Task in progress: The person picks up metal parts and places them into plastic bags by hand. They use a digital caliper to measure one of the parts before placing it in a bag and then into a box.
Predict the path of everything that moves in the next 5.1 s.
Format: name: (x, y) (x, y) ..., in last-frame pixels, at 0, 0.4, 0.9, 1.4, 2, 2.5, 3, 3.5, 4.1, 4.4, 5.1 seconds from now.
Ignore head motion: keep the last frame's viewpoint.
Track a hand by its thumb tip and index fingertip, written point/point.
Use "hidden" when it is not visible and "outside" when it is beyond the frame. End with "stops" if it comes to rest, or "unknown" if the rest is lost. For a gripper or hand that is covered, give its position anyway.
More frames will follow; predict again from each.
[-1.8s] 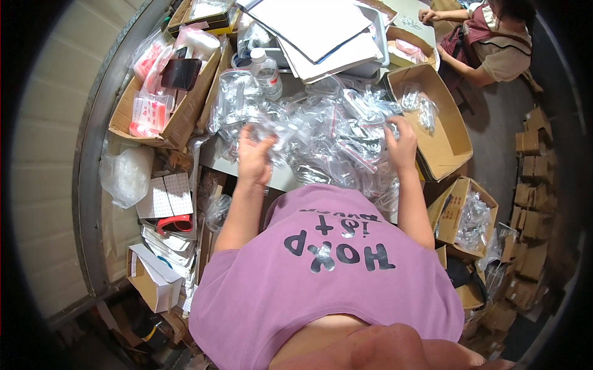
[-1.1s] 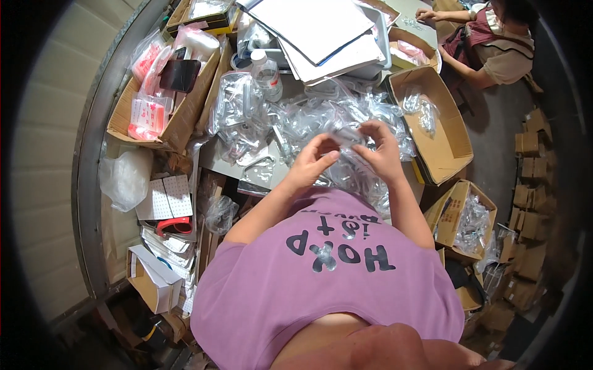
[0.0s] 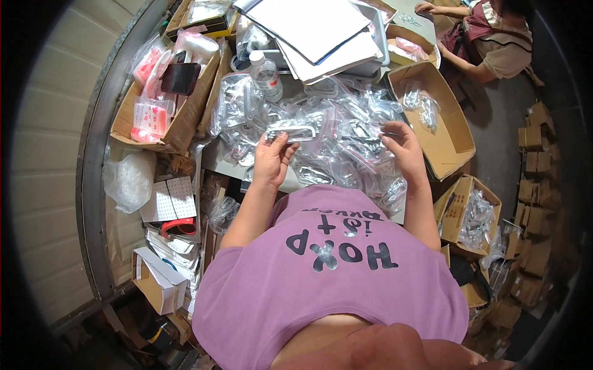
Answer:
small clear bag of silver metal loops: (291, 132) (228, 94) (232, 99) stops
large clear zip bag with silver parts: hidden (322, 125) (320, 127) (296, 127) (302, 137) (299, 132) (337, 130) (335, 126) hidden hidden hidden
small clear bag of silver metal loops: hidden hidden hidden hidden hidden hidden hidden hidden (367, 143) (359, 147) (315, 135)
left hand: (284, 134)/(282, 128) (220, 111)/(226, 106) (313, 137)/(306, 119) (256, 118)/(271, 112) (260, 121)/(285, 106) (257, 118)/(280, 102) (338, 150)/(335, 112) (329, 171)/(338, 140) (361, 144)/(364, 139) (352, 144)/(347, 144) (319, 145)/(332, 121)
right hand: (385, 139)/(385, 126) (404, 150)/(403, 131) (394, 159)/(393, 152) (431, 141)/(422, 134) (422, 138)/(408, 127) (415, 135)/(404, 124) (391, 124)/(391, 104) (396, 128)/(394, 124) (391, 157)/(389, 146) (373, 161)/(373, 146) (389, 129)/(394, 121)

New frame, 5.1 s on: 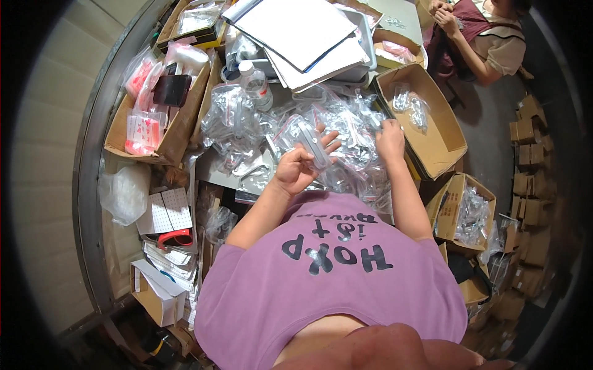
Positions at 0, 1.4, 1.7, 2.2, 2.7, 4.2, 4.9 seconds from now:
small clear bag of silver metal loops: (306, 142) (240, 110) (240, 110) (240, 110) (240, 110) hidden hidden
clear zip bag of silver metal handles: hidden (346, 155) (345, 153) (334, 157) (332, 158) (339, 162) (339, 167)
left hand: (310, 152)/(322, 128) (329, 146)/(326, 147) (312, 138)/(329, 140) (322, 154)/(327, 138) (314, 156)/(328, 134) (334, 150)/(339, 142) (339, 154)/(338, 143)
right hand: (379, 132)/(383, 124) (372, 152)/(368, 147) (374, 160)/(369, 152) (362, 177)/(353, 166) (360, 174)/(356, 169) (352, 168)/(350, 164) (350, 175)/(349, 167)

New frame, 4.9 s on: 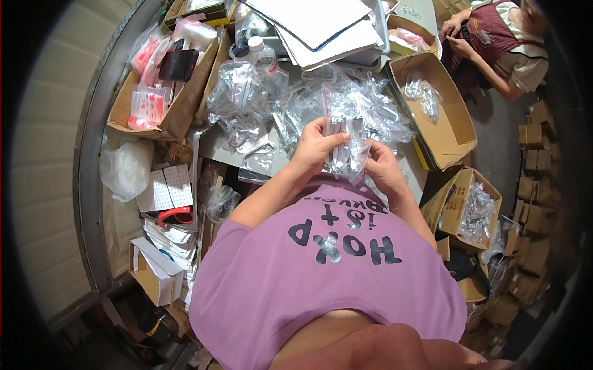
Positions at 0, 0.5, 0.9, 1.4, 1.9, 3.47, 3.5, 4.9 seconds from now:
clear zip bag of silver metal handles: (347, 148) (346, 147) (346, 147) (345, 149) (343, 151) (248, 85) stops
clear red-striped bag of silver parts: hidden hidden hidden hidden hidden (351, 125) (351, 123) (361, 112)
left hand: (348, 136)/(347, 125) (345, 137)/(344, 124) (347, 139)/(345, 129) (348, 141)/(346, 127) (347, 143)/(343, 124) (333, 126)/(340, 118) (328, 123)/(335, 115) (322, 110)/(313, 92)
right hand: (358, 158)/(357, 151) (357, 156)/(359, 148) (353, 154)/(357, 149) (353, 156)/(355, 151) (348, 162)/(348, 156) (379, 134)/(373, 125) (380, 133)/(375, 124) (418, 131)/(413, 121)

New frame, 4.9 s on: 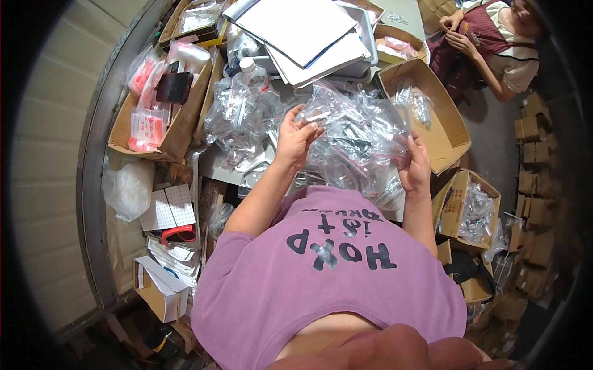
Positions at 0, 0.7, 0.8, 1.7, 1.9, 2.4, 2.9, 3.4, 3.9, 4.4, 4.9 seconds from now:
clear red-striped bag of silver parts: (352, 125) (347, 136) (346, 141) (228, 98) stops
clear zip bag of black metal loops: (357, 143) (357, 143) (357, 143) (357, 143) (357, 143) (368, 136) (356, 146) (350, 150) (350, 151) (350, 158) (347, 155)
left hand: (315, 125)/(306, 108) (306, 132)/(307, 127) (303, 131)/(312, 128) (223, 93)/(205, 88) (237, 106)/(209, 95) (329, 145)/(324, 129) (354, 145)/(359, 141) (342, 150)/(340, 140) (334, 142)/(332, 133) (345, 155)/(339, 136) (335, 146)/(342, 134)
right hand: (410, 139)/(405, 129) (395, 143)/(389, 134) (392, 144)/(385, 135) (380, 146)/(382, 133) (355, 159)/(361, 138) (386, 143)/(385, 137) (385, 142)/(365, 139) (379, 154)/(366, 135) (387, 154)/(367, 144) (383, 153)/(362, 150) (370, 151)/(356, 152)

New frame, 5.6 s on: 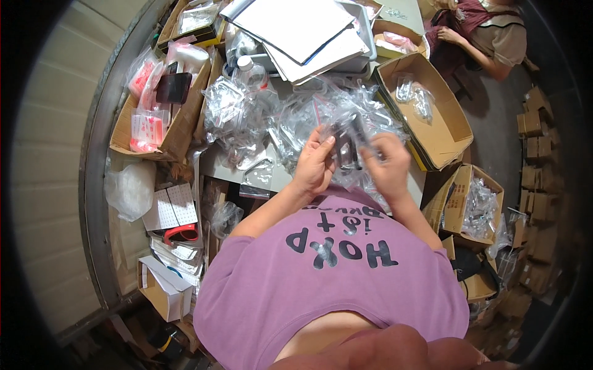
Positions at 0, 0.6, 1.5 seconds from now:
clear zip bag of black metal loops: (347, 143) (308, 134) (243, 92)
left hand: (331, 139)/(334, 125) (293, 128)/(297, 117) (263, 107)/(248, 93)
right hand: (365, 153)/(372, 148) (374, 148)/(375, 136) (375, 119)/(379, 108)

